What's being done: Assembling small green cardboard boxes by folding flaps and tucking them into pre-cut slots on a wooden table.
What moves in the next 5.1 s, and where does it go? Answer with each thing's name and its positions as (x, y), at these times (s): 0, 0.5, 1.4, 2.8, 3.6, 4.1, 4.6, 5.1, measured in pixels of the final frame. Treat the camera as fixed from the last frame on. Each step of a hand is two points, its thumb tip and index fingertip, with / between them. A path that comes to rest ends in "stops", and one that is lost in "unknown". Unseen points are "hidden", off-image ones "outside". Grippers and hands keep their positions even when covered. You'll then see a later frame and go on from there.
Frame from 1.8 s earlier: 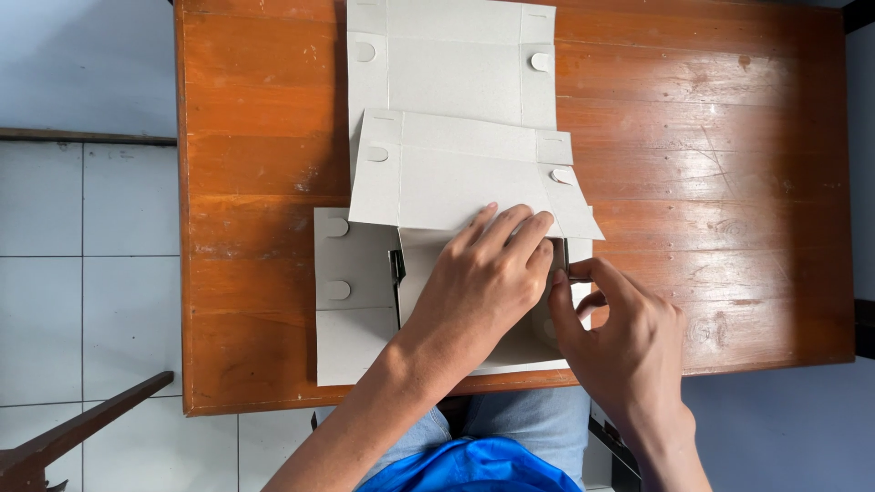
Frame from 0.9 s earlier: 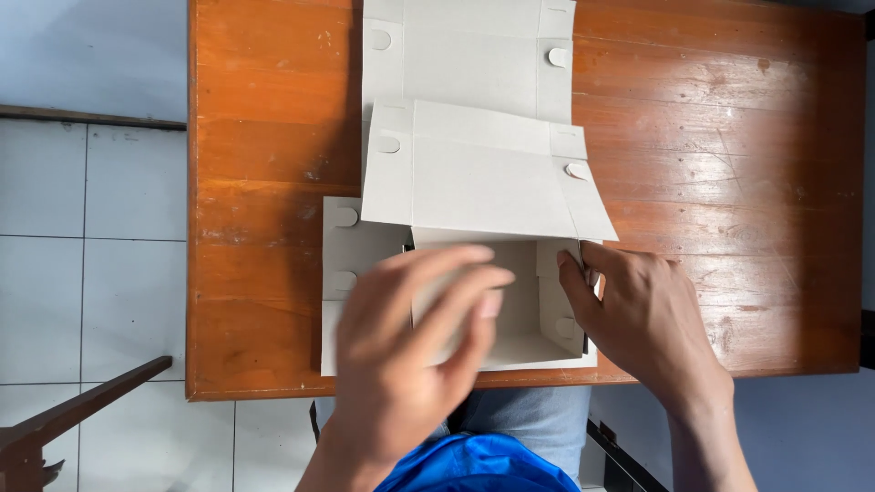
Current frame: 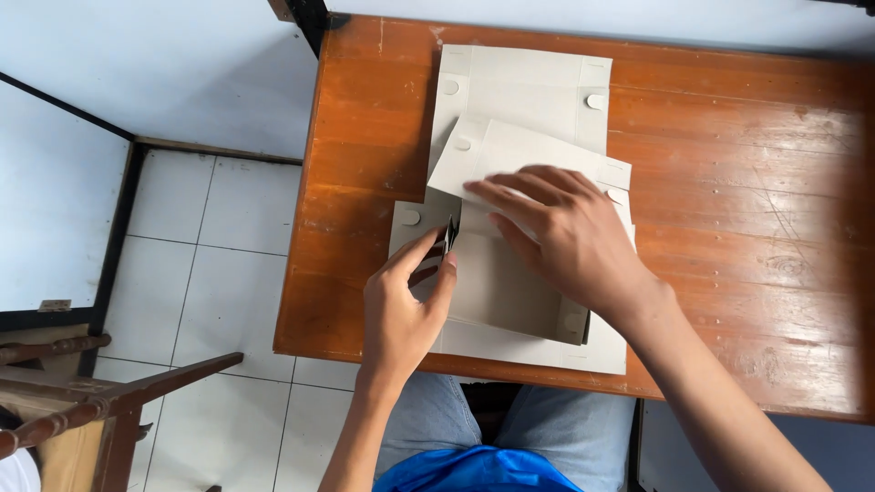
green cardboard box with grey interior: (526, 232) (518, 243) (492, 249) (480, 247) (501, 252) (516, 255) (519, 255) (525, 250)
left hand: (450, 258)/(450, 230) (442, 244)/(448, 252) (423, 232)/(430, 248) (429, 241)/(430, 247) (447, 263)/(430, 264) (446, 265)/(442, 263) (448, 264)/(441, 266) (451, 259)/(447, 272)
right hand: (496, 216)/(467, 186) (465, 229)/(453, 216) (448, 233)/(444, 228) (457, 214)/(433, 227) (452, 230)/(431, 217) (455, 230)/(426, 220) (465, 229)/(442, 232) (481, 269)/(481, 272)

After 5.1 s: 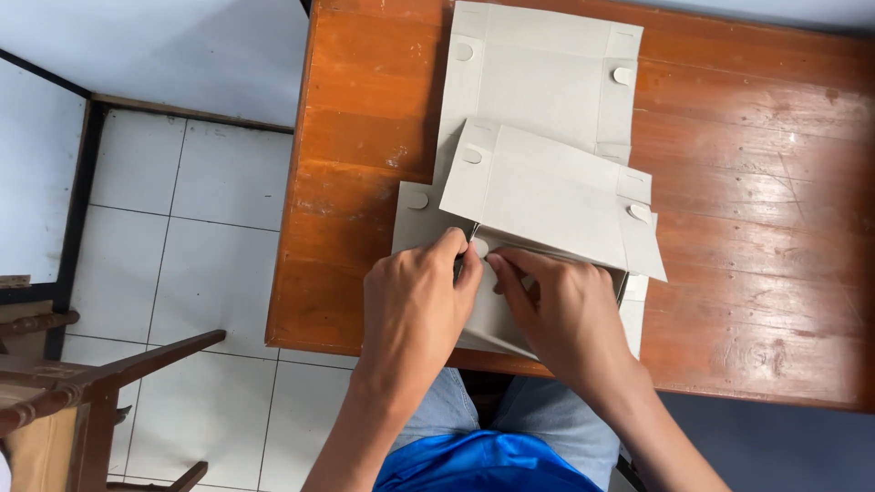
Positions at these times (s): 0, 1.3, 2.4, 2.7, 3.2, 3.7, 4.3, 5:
green cardboard box with grey interior: (547, 243) (548, 252) (543, 249) (549, 251) (542, 252) (556, 257) (565, 254) (552, 256)
left hand: (467, 253)/(461, 266) (473, 257)/(457, 296) (470, 260)/(458, 305) (480, 265)/(455, 306) (447, 316)/(438, 354) (446, 176)/(441, 199) (520, 210)/(498, 231) (685, 115)/(720, 66)
right hand: (499, 263)/(497, 265) (606, 291)/(624, 336) (607, 267)/(646, 328) (605, 276)/(651, 342) (601, 328)/(652, 374) (711, 222)/(660, 235) (681, 217)/(646, 196) (635, 230)/(662, 172)

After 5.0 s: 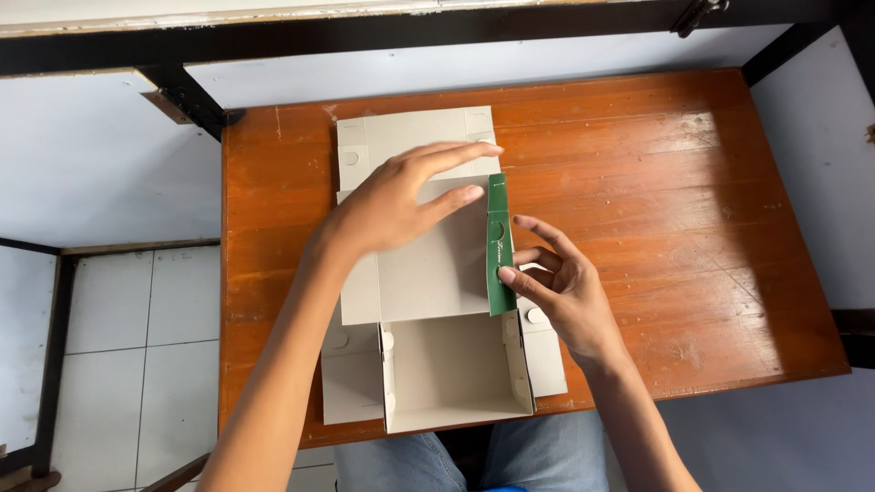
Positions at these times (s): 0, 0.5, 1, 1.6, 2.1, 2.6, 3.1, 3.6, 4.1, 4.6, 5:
green cardboard box with grey interior: (444, 312) (444, 315) (445, 311) (441, 297) (439, 292) (450, 287) (443, 290) (434, 295) (427, 290) (442, 288) (432, 296)
left hand: (479, 189)/(499, 147) (489, 229)/(473, 217) (499, 223)/(467, 203) (506, 217)/(467, 193) (510, 214)/(477, 194) (301, 272)/(337, 250) (391, 270)/(399, 266) (384, 279)/(400, 275) (385, 281)/(398, 262) (389, 288)/(403, 274) (387, 285)/(403, 271)
right hand: (501, 275)/(518, 221) (492, 277)/(504, 233) (503, 239)/(499, 254) (504, 275)/(511, 298) (499, 289)/(510, 304) (507, 291)/(511, 300) (502, 288)/(505, 293) (436, 231)/(436, 145) (358, 223)/(379, 196) (360, 232)/(368, 199) (321, 201)/(301, 201)

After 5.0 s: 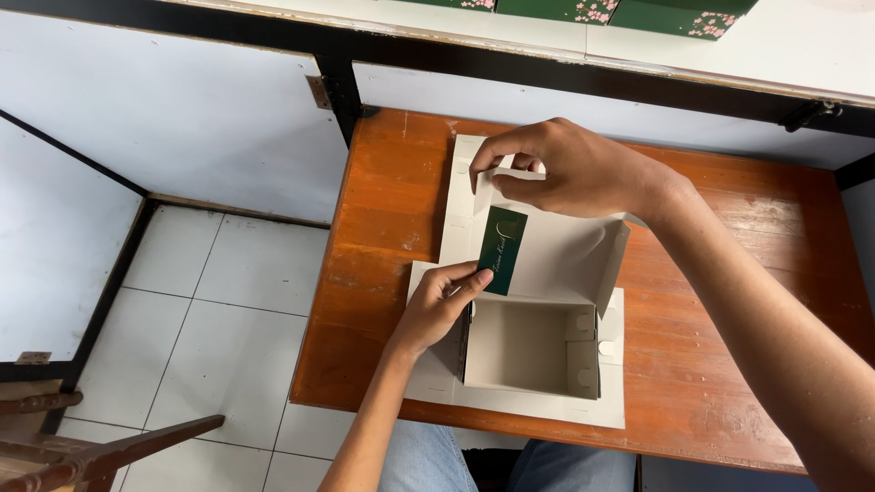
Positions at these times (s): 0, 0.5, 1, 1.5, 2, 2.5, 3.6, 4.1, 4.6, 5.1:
green cardboard box with grey interior: (540, 292) (539, 294) (539, 292) (545, 291) (544, 291) (548, 291) (550, 285) (550, 291) (550, 291) (558, 296)
left hand: (482, 280)/(496, 272) (492, 270)/(505, 246) (498, 205)/(497, 211) (490, 207)/(490, 206) (494, 203)/(490, 204) (499, 205)/(494, 203) (486, 239)/(484, 199) (482, 233)/(499, 210) (500, 242)/(497, 188) (502, 247)/(514, 227)
right hand: (494, 183)/(468, 182) (514, 191)/(481, 156) (502, 190)/(504, 189) (617, 117)/(591, 122) (644, 220)/(618, 203) (627, 203)/(629, 216) (540, 210)/(526, 156) (529, 202)/(517, 207) (525, 225)/(507, 233) (686, 221)/(684, 198)

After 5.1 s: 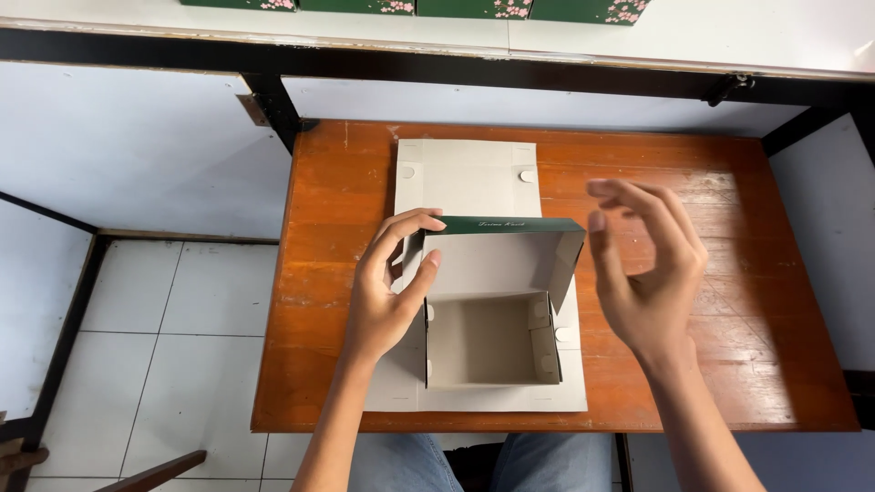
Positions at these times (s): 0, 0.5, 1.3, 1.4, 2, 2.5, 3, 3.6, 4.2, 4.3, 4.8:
green cardboard box with grey interior: (492, 297) (502, 298) (508, 296) (509, 296) (529, 289) (538, 286) (534, 287) (534, 283) (528, 283) stops
left hand: (433, 254)/(441, 232) (437, 252)/(449, 233) (576, 262)/(590, 208) (582, 266)/(584, 216) (594, 265)/(593, 218) (593, 266)/(595, 218) (591, 264)/(590, 214) (587, 256)/(576, 259) (580, 257)/(576, 274) (582, 260)/(578, 272) (584, 261)/(583, 269)
right hand: (598, 211)/(595, 188) (578, 252)/(575, 224) (588, 260)/(583, 233) (590, 263)/(588, 232) (616, 250)/(597, 251) (611, 251)/(589, 252) (608, 250)/(588, 254) (602, 250)/(585, 261) (598, 252)/(585, 262) stops

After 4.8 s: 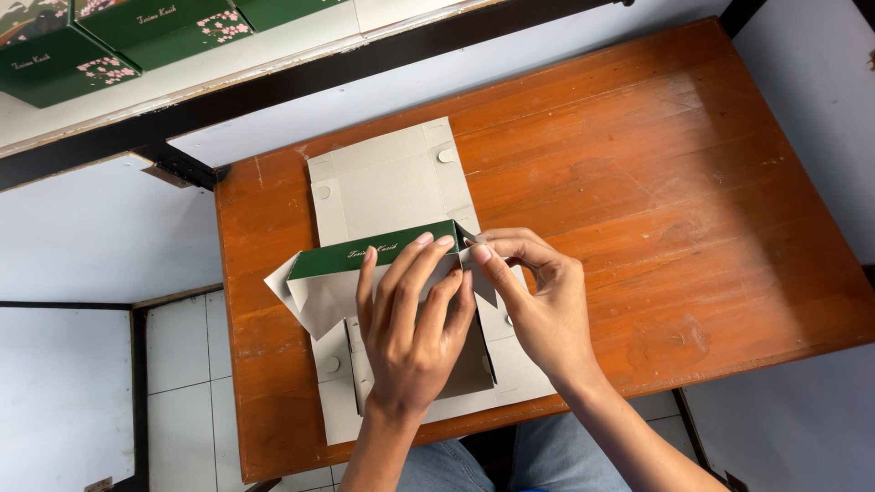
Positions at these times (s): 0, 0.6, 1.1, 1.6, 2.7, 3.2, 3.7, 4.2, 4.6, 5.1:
green cardboard box with grey interior: (403, 310) (398, 314) (396, 318) (395, 318) (389, 328) (387, 310) (358, 329) (345, 331) (336, 330) (336, 327)
left hand: (463, 267)/(462, 276) (467, 266)/(459, 274) (465, 269)/(461, 272) (435, 284)/(455, 267) (300, 305)/(287, 265) (298, 321)/(277, 280) (307, 330)/(269, 296) (276, 319)/(278, 304) (268, 329)/(281, 306) (266, 330)/(276, 310)
right hand: (477, 253)/(471, 262) (475, 253)/(469, 256) (480, 259)/(478, 250) (458, 267)/(466, 252) (478, 230)/(512, 287) (444, 257)/(500, 260) (322, 315)/(333, 296) (319, 308)/(318, 308) (314, 319)/(327, 313) (330, 314)/(339, 305)

